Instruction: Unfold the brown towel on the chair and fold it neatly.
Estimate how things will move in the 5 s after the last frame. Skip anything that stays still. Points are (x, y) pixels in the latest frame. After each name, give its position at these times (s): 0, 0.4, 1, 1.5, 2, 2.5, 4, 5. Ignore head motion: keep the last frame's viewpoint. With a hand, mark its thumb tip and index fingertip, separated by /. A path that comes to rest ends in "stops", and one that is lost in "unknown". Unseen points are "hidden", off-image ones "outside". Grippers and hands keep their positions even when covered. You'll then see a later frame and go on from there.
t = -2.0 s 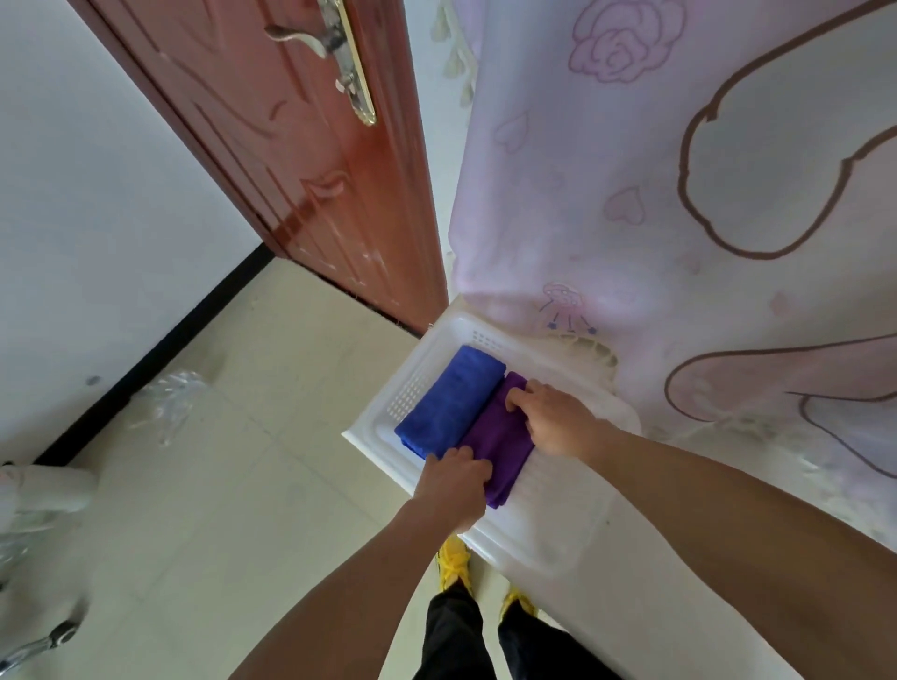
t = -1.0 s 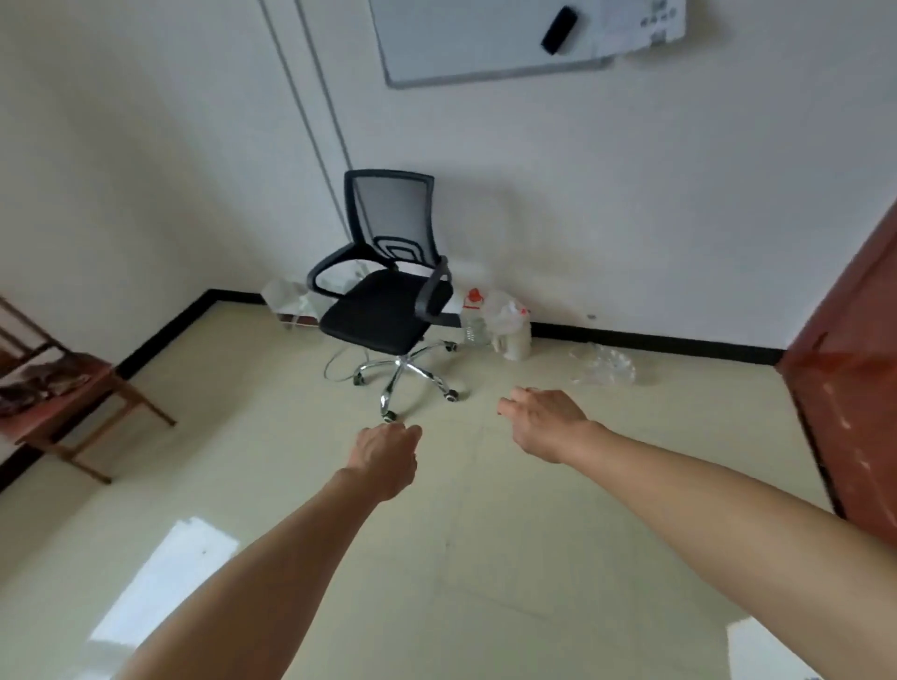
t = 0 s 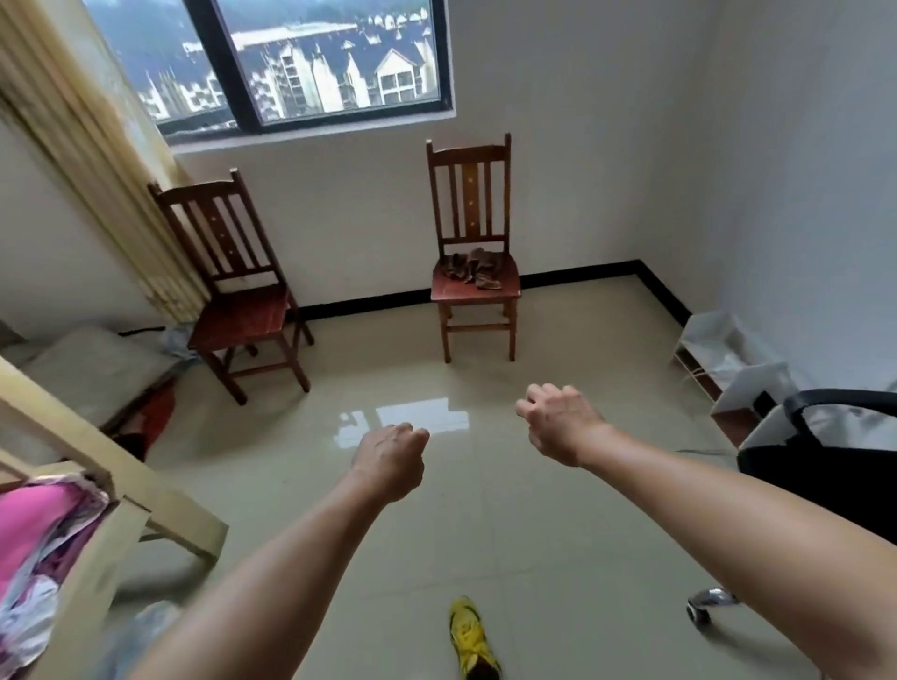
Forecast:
left hand: (410, 448)/(415, 442) (423, 301)/(426, 302) (452, 231)/(451, 234) (441, 226)/(440, 228) (447, 237)/(446, 239) (451, 261)/(453, 264) (456, 273)/(450, 277) (444, 264)/(439, 267)
right hand: (533, 419)/(526, 411) (517, 285)/(512, 284) (523, 221)/(521, 221) (492, 216)/(490, 217) (489, 234)/(488, 237) (476, 262)/(475, 264) (488, 271)/(496, 275) (483, 268)/(482, 264)

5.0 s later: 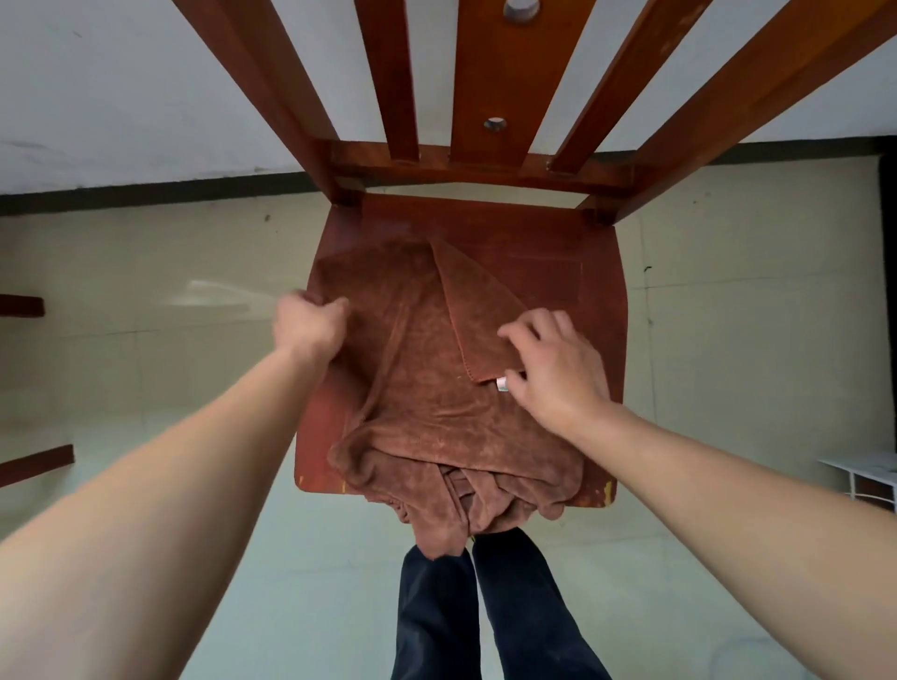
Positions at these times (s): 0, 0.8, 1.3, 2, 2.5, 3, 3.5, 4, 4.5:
brown towel: (442, 390) (437, 380) (468, 366) (467, 360) (475, 360) (468, 355) (468, 349) (466, 357) (465, 366)
left hand: (350, 297)/(331, 303) (320, 235)/(317, 238) (336, 208)/(336, 218) (342, 378)/(328, 389) (367, 457)/(350, 463) (339, 464)/(320, 464) (339, 508)/(336, 491) (337, 503)/(322, 512) (342, 377)/(315, 388)
right hand: (509, 374)/(506, 334) (514, 334)/(516, 334) (615, 248)/(622, 255) (600, 371)/(630, 363) (606, 455)/(600, 459) (585, 468)/(596, 459) (584, 525)/(595, 493) (571, 523)/(586, 516) (595, 384)/(605, 401)

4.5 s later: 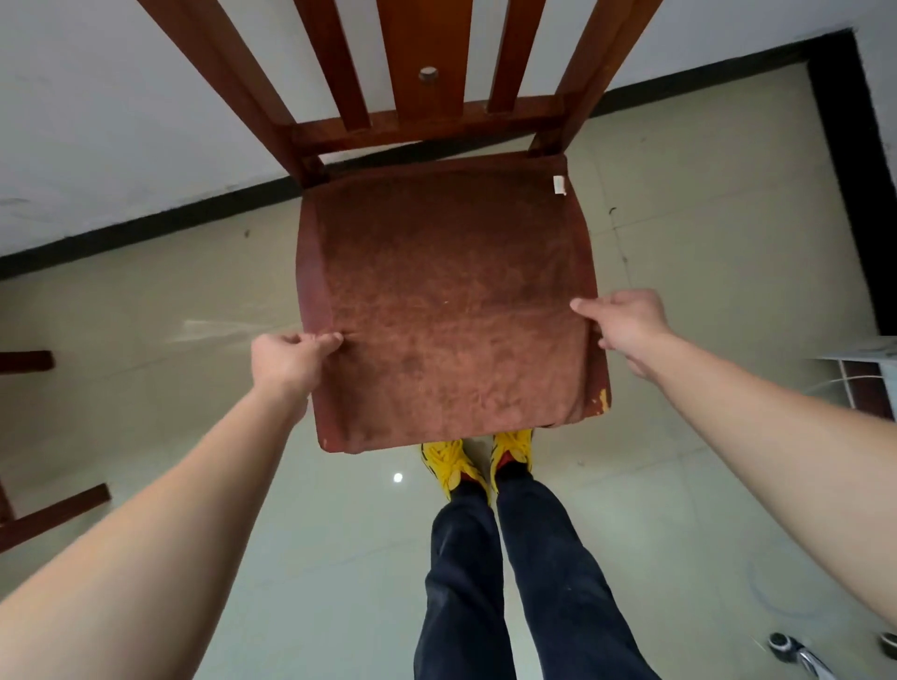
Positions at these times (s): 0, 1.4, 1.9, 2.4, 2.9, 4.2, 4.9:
brown towel: (451, 308) (461, 308) (458, 306) (466, 323) (493, 442) (481, 398) (463, 323)
left hand: (342, 336)/(320, 346) (324, 343)/(317, 350) (388, 428)/(374, 450) (350, 472)/(339, 472) (342, 656)/(312, 648) (329, 537)/(330, 555) (302, 234)/(312, 240)
right hand: (569, 298)/(581, 312) (602, 283)/(611, 295) (574, 387)/(591, 388) (614, 412)/(636, 413) (692, 582)/(700, 581) (708, 446)/(714, 445) (601, 183)/(597, 188)

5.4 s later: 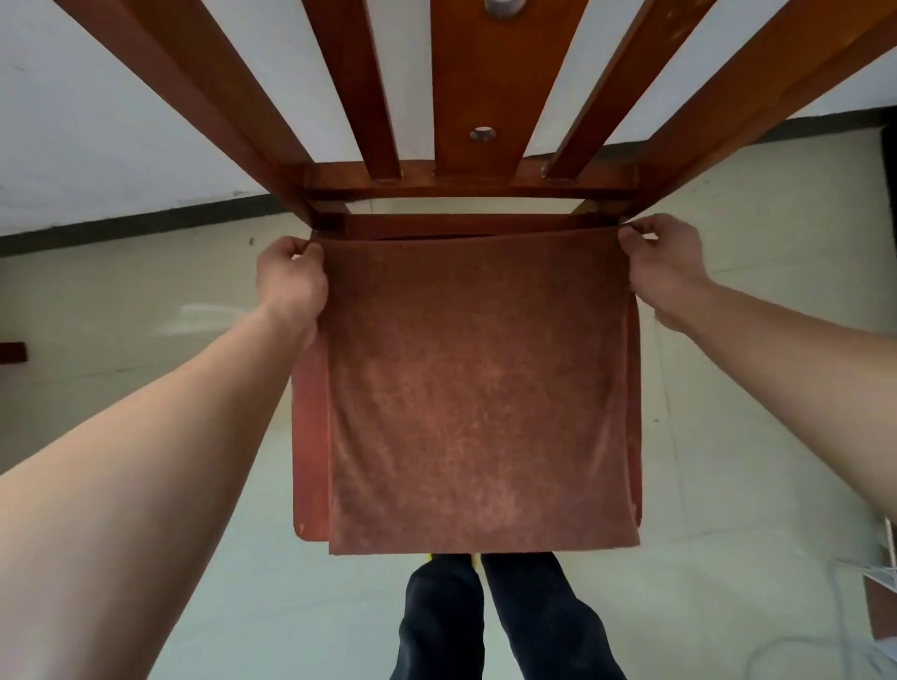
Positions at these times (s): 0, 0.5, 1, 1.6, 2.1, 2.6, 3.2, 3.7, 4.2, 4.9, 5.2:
brown towel: (479, 393) (481, 391) (481, 387) (481, 389) (475, 393) (481, 400) (487, 548) (495, 537) (481, 461) (477, 453) (477, 453)
left hand: (312, 245)/(327, 252) (324, 231)/(312, 251) (404, 436)/(405, 441) (352, 521)/(332, 551) (337, 540)/(317, 541) (379, 540)/(369, 544) outside (326, 590)/(312, 571) (331, 409)/(328, 418) (392, 414)/(382, 399) (392, 456)/(397, 450)
right hand: (626, 223)/(620, 227) (620, 223)/(633, 227) (568, 427)/(560, 430) (621, 506)/(638, 527) (627, 502)/(662, 540) (610, 534)/(622, 541) (669, 667)/(692, 647) (687, 557)/(679, 517) (603, 377)/(622, 392) (557, 378)/(555, 362) (567, 418)/(561, 411)

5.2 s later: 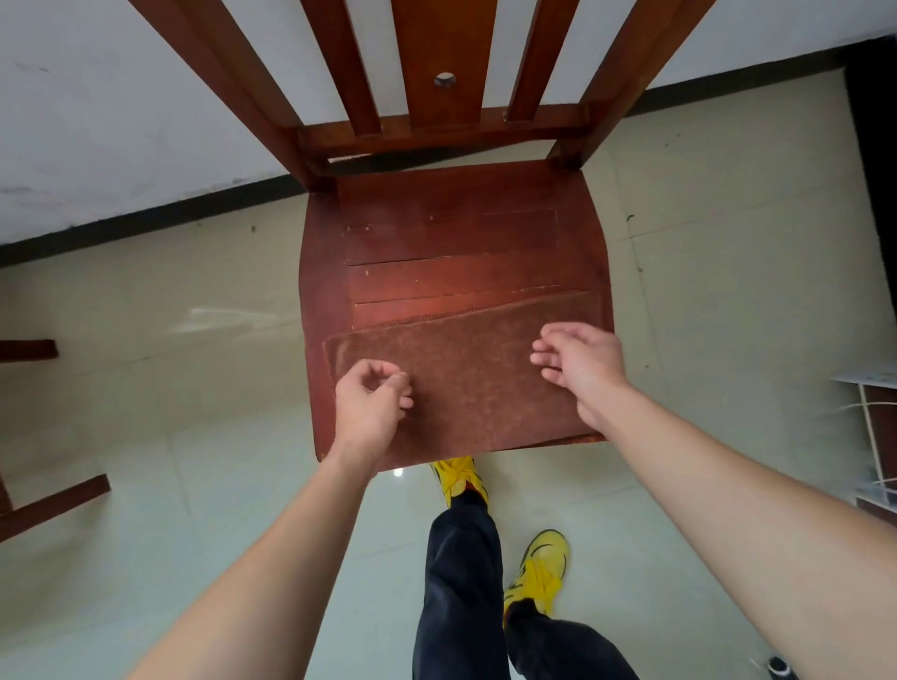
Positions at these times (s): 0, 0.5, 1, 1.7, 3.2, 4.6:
brown towel: (471, 379) (471, 379) (480, 381) (500, 341) (440, 353) (470, 338)
left hand: (396, 382)/(399, 375) (365, 444)/(365, 448) (438, 390)/(431, 342) (391, 392)/(385, 379) (395, 322)/(396, 292) (443, 247)/(456, 315)
right hand: (546, 338)/(540, 332) (628, 389)/(632, 390) (545, 341)/(563, 338) (582, 309)/(609, 302) (472, 268)/(474, 262) (505, 361)/(515, 320)

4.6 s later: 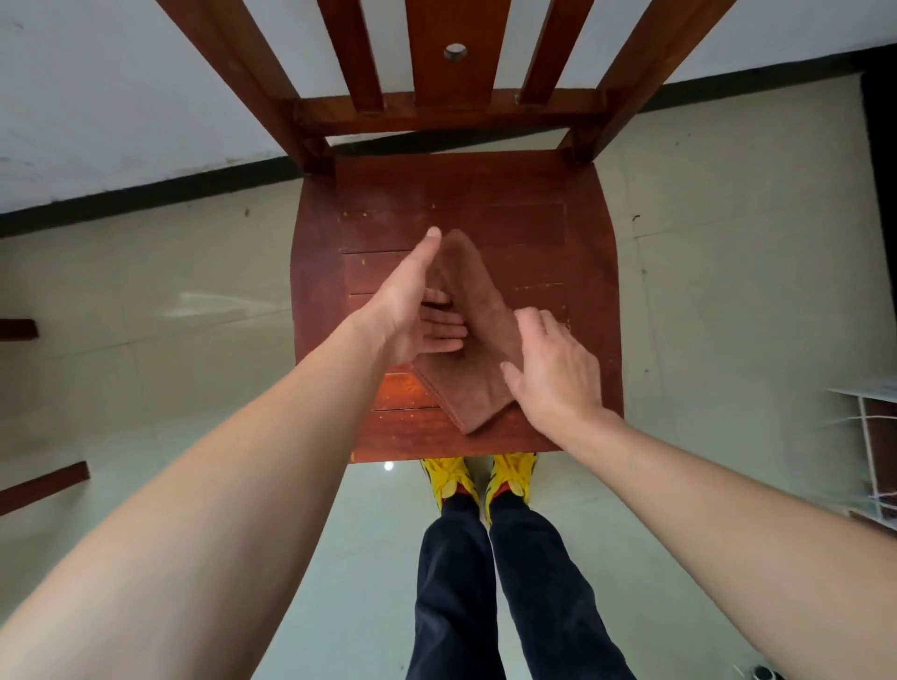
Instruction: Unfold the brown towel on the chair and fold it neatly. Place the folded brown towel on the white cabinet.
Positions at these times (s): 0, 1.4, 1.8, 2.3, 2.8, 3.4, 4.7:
brown towel: (469, 334) (471, 390) (716, 540) hidden hidden hidden hidden
left hand: (445, 234)/(456, 308) (410, 372)/(432, 341) outside/(643, 453) unknown
right hand: (505, 359)/(518, 316) (513, 423)/(524, 383) (776, 579)/(753, 481) unknown

